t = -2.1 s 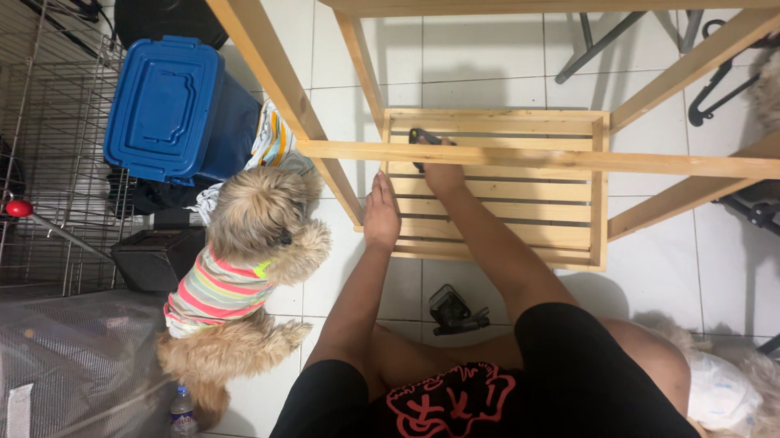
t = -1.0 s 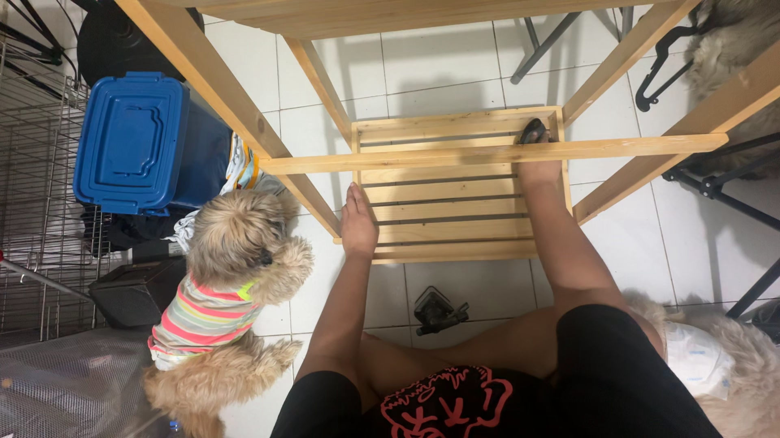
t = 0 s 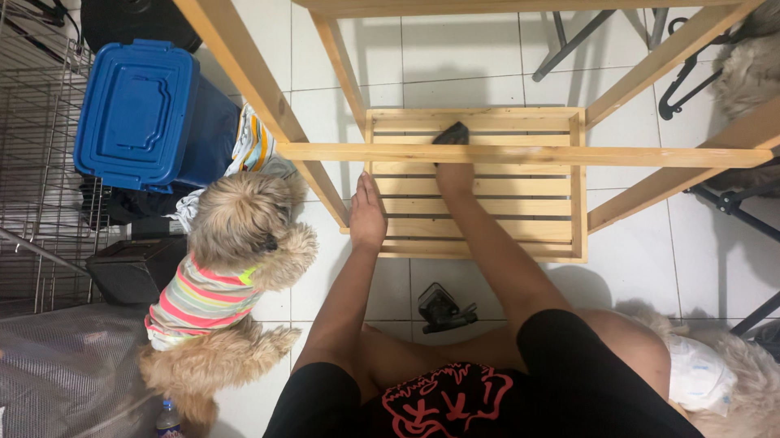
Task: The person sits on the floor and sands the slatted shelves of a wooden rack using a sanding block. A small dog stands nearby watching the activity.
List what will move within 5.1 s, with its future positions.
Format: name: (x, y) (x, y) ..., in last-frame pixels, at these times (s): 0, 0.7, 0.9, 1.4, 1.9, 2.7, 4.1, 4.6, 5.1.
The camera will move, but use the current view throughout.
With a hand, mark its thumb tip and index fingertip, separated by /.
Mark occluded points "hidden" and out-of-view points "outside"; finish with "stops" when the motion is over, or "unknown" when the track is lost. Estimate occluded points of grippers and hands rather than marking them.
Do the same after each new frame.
black and yellow sanding block with sandpaper: (452, 140) (382, 145) (379, 164) (420, 170) (483, 172) (547, 169) (385, 169) (429, 163) (435, 170)
right hand: (448, 143)/(450, 144) (387, 155)/(387, 149) (384, 175)/(382, 163) (428, 182)/(417, 163) (487, 186)/(479, 164) (550, 174)/(553, 171) (392, 178)/(393, 158) (445, 155)/(433, 154) (435, 168)/(434, 161)

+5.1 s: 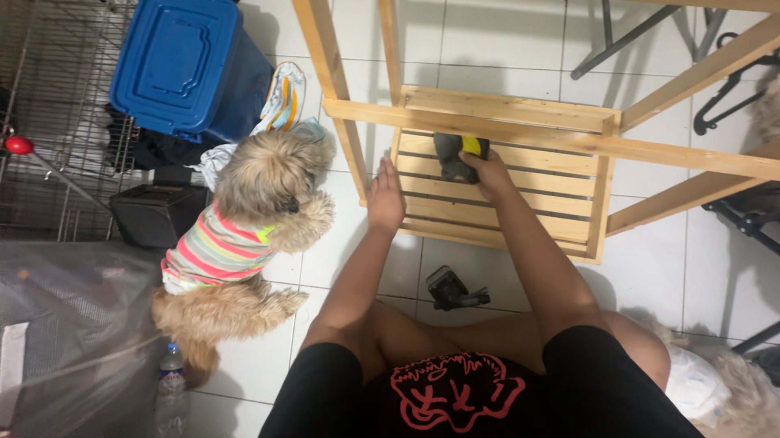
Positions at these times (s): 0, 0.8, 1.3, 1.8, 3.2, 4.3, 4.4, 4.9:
black and yellow sanding block with sandpaper: (461, 156) (410, 153) (409, 162) (442, 165) (531, 174) (576, 173) (570, 176) (488, 166)
right hand: (461, 153)/(460, 147) (400, 178)/(400, 169) (417, 176)/(403, 161) (444, 176)/(435, 165) (534, 190)/(527, 173) (577, 179)/(581, 178) (573, 181)/(574, 182) (489, 180)/(489, 172)

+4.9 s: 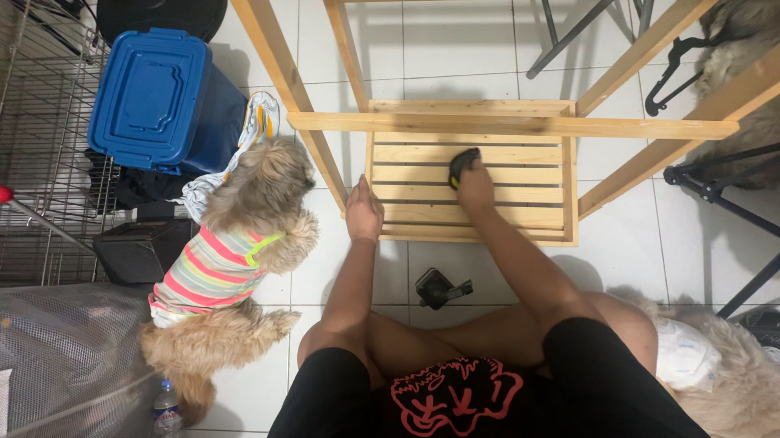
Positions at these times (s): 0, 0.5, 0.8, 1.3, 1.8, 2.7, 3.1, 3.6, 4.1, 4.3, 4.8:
black and yellow sanding block with sandpaper: (463, 167) (407, 169) (385, 171) (383, 183) (398, 188) (506, 188) (546, 187) (553, 183) (519, 182) (499, 185) (470, 185)
right hand: (466, 180)/(465, 173) (411, 172)/(414, 172) (387, 172)/(391, 175) (384, 191)/(386, 191) (402, 195)/(401, 193) (516, 202)/(506, 196) (547, 206)/(550, 204) (548, 193)/(555, 193) (517, 194)/(520, 193) (499, 206)/(501, 198) (481, 201)/(473, 186)

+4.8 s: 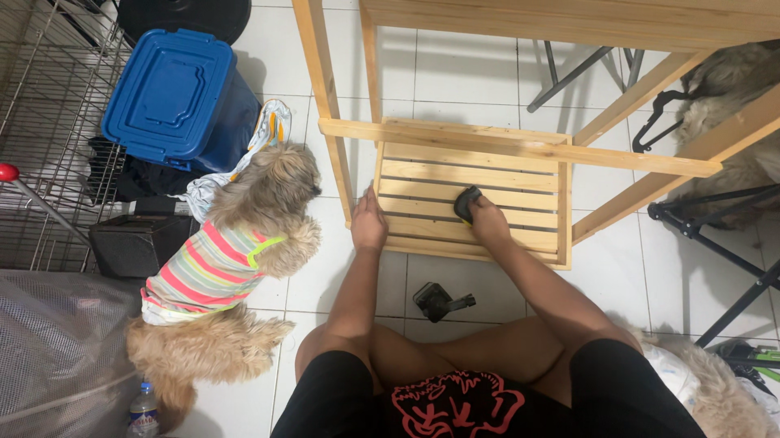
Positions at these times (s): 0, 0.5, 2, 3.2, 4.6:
black and yellow sanding block with sandpaper: (467, 203) (517, 187) (441, 183) (456, 208) (521, 208)
left hand: (377, 212)/(369, 186) (377, 211)/(370, 188) (386, 228)/(368, 197) (386, 251)/(367, 205) (387, 252)/(364, 208)
right hand: (476, 219)/(469, 205) (528, 187)/(526, 181) (440, 184)/(447, 180) (460, 226)/(446, 210) (516, 219)/(517, 221)

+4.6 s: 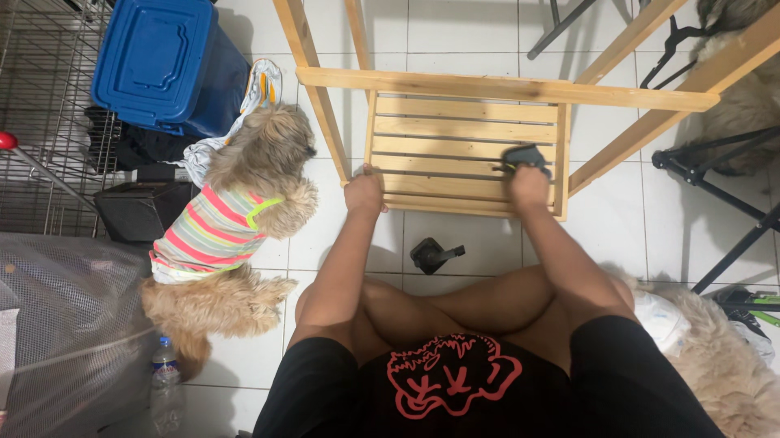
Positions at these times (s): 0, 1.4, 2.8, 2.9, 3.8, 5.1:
black and yellow sanding block with sandpaper: (522, 163) (388, 172) (464, 186) (478, 184) (487, 172) (391, 178)
left hand: (384, 210)/(360, 165) (380, 202)/(365, 164) (384, 198)/(365, 164) (385, 203)/(365, 164) (471, 183)/(464, 162) (389, 204)/(378, 197)
right hand: (516, 174)/(517, 177) (391, 199)/(387, 197) (473, 203)/(460, 188) (486, 203)/(474, 189) (509, 169)/(489, 163) (405, 189)/(394, 189)

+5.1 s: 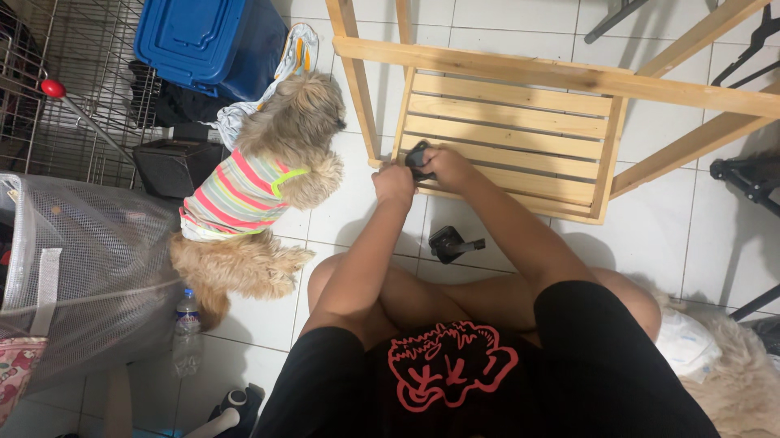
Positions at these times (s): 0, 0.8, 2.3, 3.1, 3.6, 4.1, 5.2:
black and yellow sanding block with sandpaper: (418, 161) (528, 181) (410, 171) (495, 185) (555, 194) (479, 166) (414, 173)
left hand: (413, 188)/(403, 179) (407, 180)/(405, 179) (399, 173)/(401, 177) stops
right hand: (432, 174)/(421, 173) (543, 198)/(522, 186) (424, 177)/(414, 177) (516, 198)/(502, 195) (580, 210)/(563, 206) (486, 181)/(483, 171) (423, 181)/(411, 180)

